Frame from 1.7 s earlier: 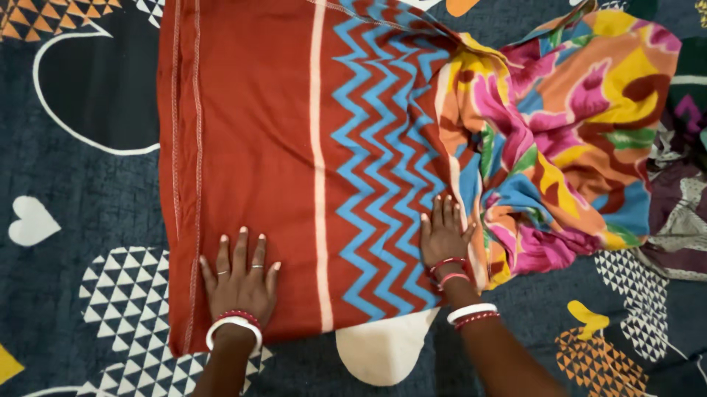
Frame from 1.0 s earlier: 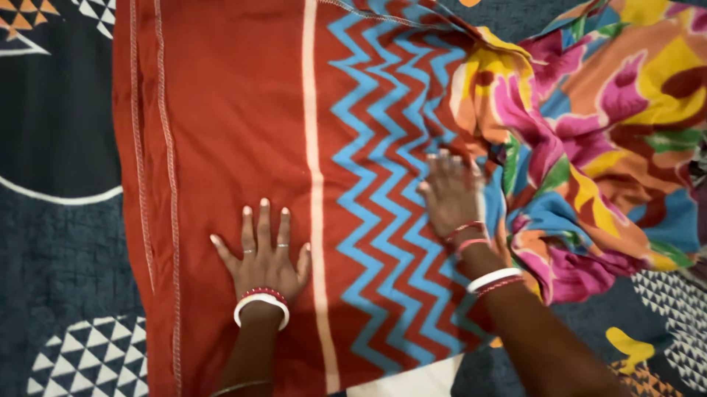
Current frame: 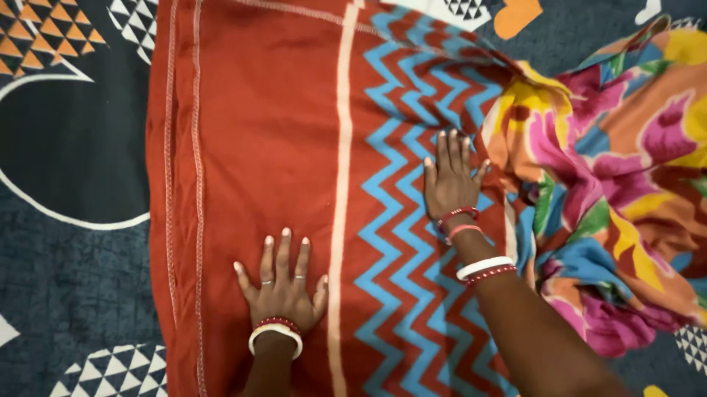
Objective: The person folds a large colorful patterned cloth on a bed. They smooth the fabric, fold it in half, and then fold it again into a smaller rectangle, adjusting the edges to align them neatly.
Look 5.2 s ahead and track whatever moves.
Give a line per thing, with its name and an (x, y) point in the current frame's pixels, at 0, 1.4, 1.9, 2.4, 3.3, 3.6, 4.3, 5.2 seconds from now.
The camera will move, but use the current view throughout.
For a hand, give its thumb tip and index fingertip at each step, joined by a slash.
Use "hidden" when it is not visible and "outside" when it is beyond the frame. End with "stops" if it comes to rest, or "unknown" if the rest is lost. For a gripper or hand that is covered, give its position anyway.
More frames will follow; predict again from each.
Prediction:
left hand: (321, 278)/(302, 241) (319, 286)/(302, 245) (325, 291)/(303, 252) (354, 297)/(317, 263) (486, 318)/(467, 284) (487, 317)/(468, 284) (564, 309)/(516, 275) (563, 309)/(518, 280)
right hand: (427, 159)/(444, 133) (308, 321)/(328, 276) (470, 288)/(486, 256) (461, 318)/(490, 295) (553, 290)/(575, 267) (554, 289)/(575, 266) (558, 287)/(580, 262) (564, 295)/(585, 265)

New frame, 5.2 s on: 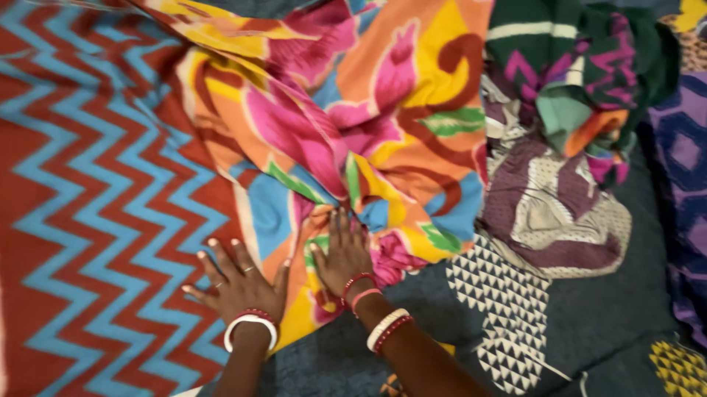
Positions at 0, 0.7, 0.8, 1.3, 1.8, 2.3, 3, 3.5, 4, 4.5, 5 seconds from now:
red zigzag and floral patterned cloth: (199, 182) (198, 190) (196, 190) (198, 183) (210, 182) (197, 177) (196, 176) (180, 177) (185, 176) (204, 174) (204, 178)
left hand: (285, 260)/(231, 240) (299, 293)/(269, 269) (302, 289)/(283, 263) (337, 271)/(327, 244) (329, 286)/(323, 270) (358, 312)/(322, 274) (332, 325)/(316, 294) (384, 283)/(365, 254) (470, 301)/(456, 266) (429, 275)/(405, 239) (414, 231)/(396, 195)
right hand: (313, 246)/(337, 210) (340, 271)/(340, 236) (355, 266)/(351, 241) (363, 225)/(376, 214) (425, 196)/(426, 201) (407, 253)/(416, 233) (447, 268)/(449, 246) (411, 247)/(406, 234) (418, 234)/(412, 238) (558, 125)/(554, 121) (509, 163)/(516, 139)

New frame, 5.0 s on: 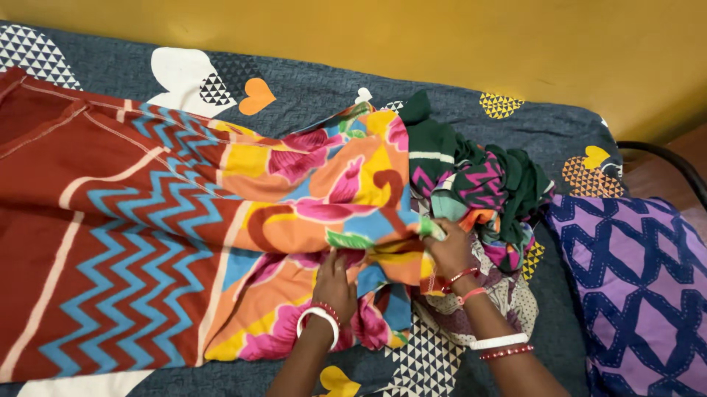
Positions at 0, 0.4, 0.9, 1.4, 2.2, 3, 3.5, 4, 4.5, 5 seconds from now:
red zigzag and floral patterned cloth: (215, 232) (230, 222) (247, 215) (245, 215) (238, 217) (243, 231) (249, 234) (264, 240) (285, 233) (293, 249)
left hand: (354, 282)/(342, 253) (396, 243)/(397, 217) (354, 226)/(348, 218) (336, 159)/(332, 145) (374, 242)/(370, 226) (363, 314)/(361, 279) (341, 307)/(351, 278) (396, 328)/(396, 289) (445, 308)/(448, 283) (487, 319)/(492, 285)
right hand: (423, 237)/(428, 221) (428, 230)/(417, 218) (448, 204)/(436, 192) (436, 164)/(436, 158) (408, 228)/(405, 209) (426, 298)/(435, 294) (489, 291)/(486, 292) (493, 298)/(492, 292) (498, 300)/(495, 293) (535, 300)/(528, 280)

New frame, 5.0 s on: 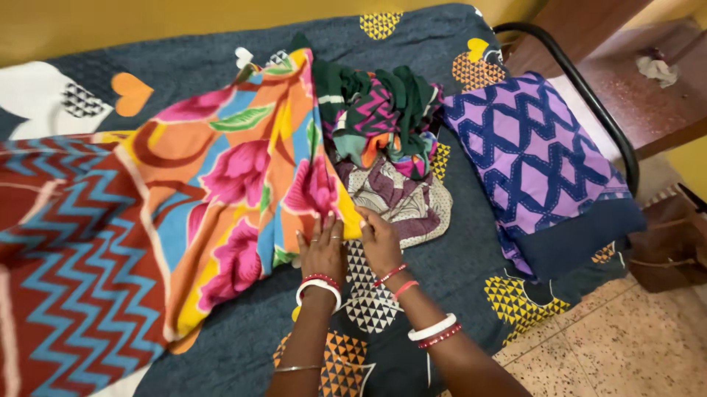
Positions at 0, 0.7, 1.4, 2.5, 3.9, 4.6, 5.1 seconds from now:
red zigzag and floral patterned cloth: (149, 237) (115, 274) (88, 286) (119, 266) (113, 309) (123, 261) (114, 246)
left hand: (341, 244)/(339, 218) (334, 252)/(329, 221) (264, 267)/(243, 234) (299, 270)/(285, 240) (326, 267)/(333, 234) (339, 261)/(345, 226) (350, 251)/(358, 220)
right hand: (364, 220)/(359, 207) (361, 261)/(352, 229) (372, 238)/(356, 223) (392, 222)/(379, 213) (363, 251)/(355, 239) (326, 170)/(327, 178) (315, 143)/(317, 149)

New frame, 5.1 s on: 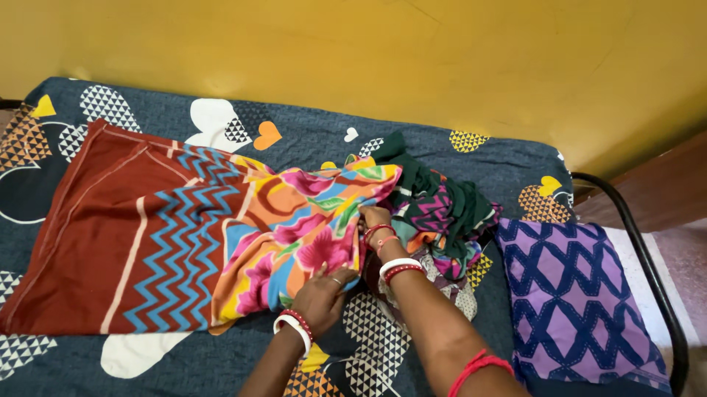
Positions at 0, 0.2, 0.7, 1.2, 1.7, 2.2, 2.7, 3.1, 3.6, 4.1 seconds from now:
red zigzag and floral patterned cloth: (210, 237) (211, 233) (214, 226) (214, 220) (228, 218) (242, 217) (252, 218) (251, 213) (255, 211) (258, 209)
left hand: (342, 292)/(355, 272) (344, 291)/(356, 271) (346, 294)/(355, 273) (343, 279)/(353, 260) (352, 290)/(358, 274) (325, 246)/(329, 229) (305, 227)/(296, 203) (306, 241)/(290, 212) (311, 230)/(292, 214) (323, 204)/(307, 192)
right hand: (359, 207)/(359, 212) (357, 204)/(359, 213) (360, 203)/(361, 201) (352, 169)/(347, 141) (378, 219)/(371, 204) (361, 208)/(359, 202) (356, 189)/(353, 180) (354, 190)/(363, 176) (352, 187)/(356, 181) (352, 169)/(353, 149)

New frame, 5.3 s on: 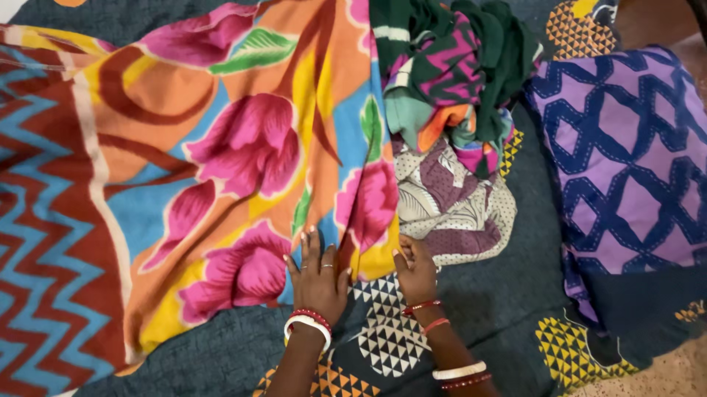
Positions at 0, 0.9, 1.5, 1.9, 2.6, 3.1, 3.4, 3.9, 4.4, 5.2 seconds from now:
red zigzag and floral patterned cloth: (133, 204) (159, 201) (154, 210) (140, 211) (125, 199) (134, 186) (138, 165) (126, 149) (115, 149) (131, 158)
left hand: (346, 270)/(332, 245) (358, 244)/(346, 231) (361, 258)/(355, 223) (363, 262)/(356, 229) (390, 278)/(385, 225) (393, 177)/(353, 143) (368, 136)/(343, 120) (340, 144)/(332, 124) (342, 162)/(333, 127) (417, 189)/(404, 149)
right hand: (395, 253)/(399, 239) (432, 241)/(428, 242) (397, 233)/(392, 221) (356, 190)/(353, 191) (403, 175)/(392, 176) (379, 180)/(377, 159) (369, 179)/(363, 164) (355, 98)/(351, 95) (368, 80)/(364, 66) (422, 46)/(416, 0)

